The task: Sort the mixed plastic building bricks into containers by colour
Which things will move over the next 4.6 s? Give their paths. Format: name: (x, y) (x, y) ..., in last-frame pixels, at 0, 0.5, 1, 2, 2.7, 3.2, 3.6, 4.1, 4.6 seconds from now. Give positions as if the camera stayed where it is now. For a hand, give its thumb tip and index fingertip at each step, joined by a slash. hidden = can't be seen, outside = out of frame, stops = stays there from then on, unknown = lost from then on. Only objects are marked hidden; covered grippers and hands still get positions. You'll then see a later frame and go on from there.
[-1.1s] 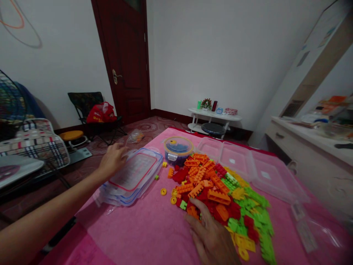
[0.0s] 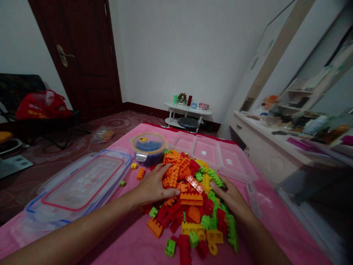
pile of mixed colour bricks: (193, 197) (191, 199) (187, 201) (184, 201) (181, 199) (181, 203) (178, 209) (173, 211) (174, 204)
left hand: (176, 193)/(172, 164) (183, 198)/(183, 161) (143, 228)/(157, 180) (159, 173)/(156, 166) (173, 178)/(169, 165) (185, 179)/(182, 164) (176, 186)/(182, 175) (126, 258)/(150, 198) (163, 199)/(171, 169)
right hand: (212, 182)/(211, 174) (206, 182)/(204, 169) (229, 247)/(225, 200) (218, 178)/(215, 176) (199, 171)/(193, 168) (193, 174)/(188, 162) (203, 184)/(192, 164) unknown

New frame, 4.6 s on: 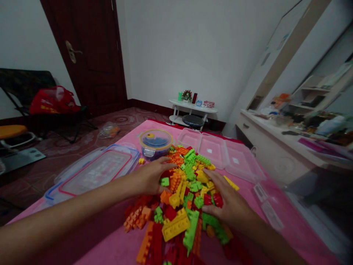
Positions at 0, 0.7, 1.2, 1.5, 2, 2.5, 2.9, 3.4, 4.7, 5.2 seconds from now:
pile of mixed colour bricks: (183, 199) (184, 198) (180, 197) (179, 196) (177, 198) (177, 196) (176, 196) (176, 195) (190, 202) (182, 208)
left hand: (171, 194)/(179, 165) (190, 169)/(196, 160) (180, 158)/(183, 156) (160, 153)/(168, 146) (158, 146)/(166, 141) (159, 146)/(167, 141) (159, 146)/(166, 141) (160, 148)/(168, 145) (181, 217)/(187, 181) (172, 167)/(176, 159)
right hand: (203, 207)/(204, 173) (194, 168)/(192, 164) (199, 163)/(198, 165) (183, 157)/(183, 146) (173, 162)/(174, 157) (179, 154)/(177, 151) (171, 156)/(169, 152) (179, 156)/(176, 157) (213, 178)/(209, 175) outside/(137, 260)

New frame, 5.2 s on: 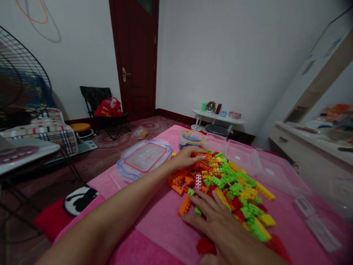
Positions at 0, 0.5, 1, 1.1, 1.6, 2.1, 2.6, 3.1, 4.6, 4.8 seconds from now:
pile of mixed colour bricks: (218, 188) (210, 182) (212, 189) (210, 188) (217, 192) (217, 191) (221, 193) stops
large clear container with label: (330, 225) (330, 225) (330, 225) (330, 225) (330, 225) (330, 225) (330, 225) (330, 225) (329, 214) (314, 204)
left hand: (206, 158)/(209, 153) (197, 165)/(199, 155) (198, 166)/(199, 161) (198, 166)/(200, 161) (199, 165)/(200, 162) (205, 162)/(206, 161) (183, 186)/(192, 182) (195, 179)/(195, 172) (217, 183)/(224, 168) (217, 183)/(224, 168)
right hand: (200, 257)/(182, 217) (213, 185)/(210, 181) (205, 168)/(200, 158) (204, 168)/(200, 163) (230, 160)/(229, 160) (231, 163)/(229, 160) (248, 162)/(245, 159) (227, 170)/(226, 166) (293, 206)/(281, 194) (281, 202)/(271, 190)

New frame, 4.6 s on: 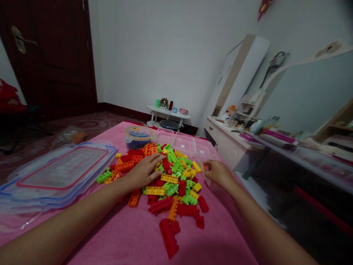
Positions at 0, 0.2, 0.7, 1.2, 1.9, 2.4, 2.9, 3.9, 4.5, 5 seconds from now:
round lid with yellow seal: (139, 132) (139, 132) (139, 132) (139, 132) (139, 132) (139, 132) (139, 132) (142, 133) (133, 115) hidden
large clear container with label: (222, 169) (215, 166) (211, 173) stops
left hand: (160, 172)/(166, 157) (161, 172)/(166, 157) (160, 173)/(166, 157) (148, 149)/(154, 147) (147, 160)/(146, 159) (158, 152)/(158, 168) (157, 165)/(159, 164) (130, 140)/(139, 135) (121, 116)/(123, 114) unknown
right hand: (208, 171)/(204, 165) (203, 171)/(198, 165) (173, 152)/(171, 152) (164, 167)/(156, 160) (168, 157)/(167, 152) (160, 158)/(155, 154) (205, 153)/(207, 151) (176, 159)/(172, 157) (172, 161)/(170, 159) (171, 161)/(167, 159)

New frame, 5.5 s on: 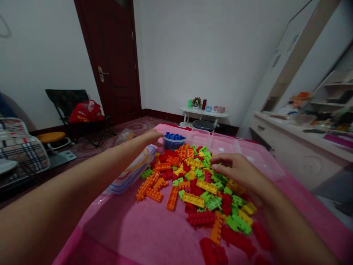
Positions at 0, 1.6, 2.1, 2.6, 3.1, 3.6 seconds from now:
round clear container: (174, 142) (214, 146) (209, 144) (215, 147) (223, 144) (227, 144)
bunch of blue bricks: (174, 140) (217, 152) (210, 149) (214, 155) (211, 163) (209, 167)
right hand: (213, 166)/(209, 163) (219, 159)/(222, 133) (208, 157)/(215, 133) (216, 158)/(221, 133) (219, 153)/(230, 128) (224, 155)/(231, 129)

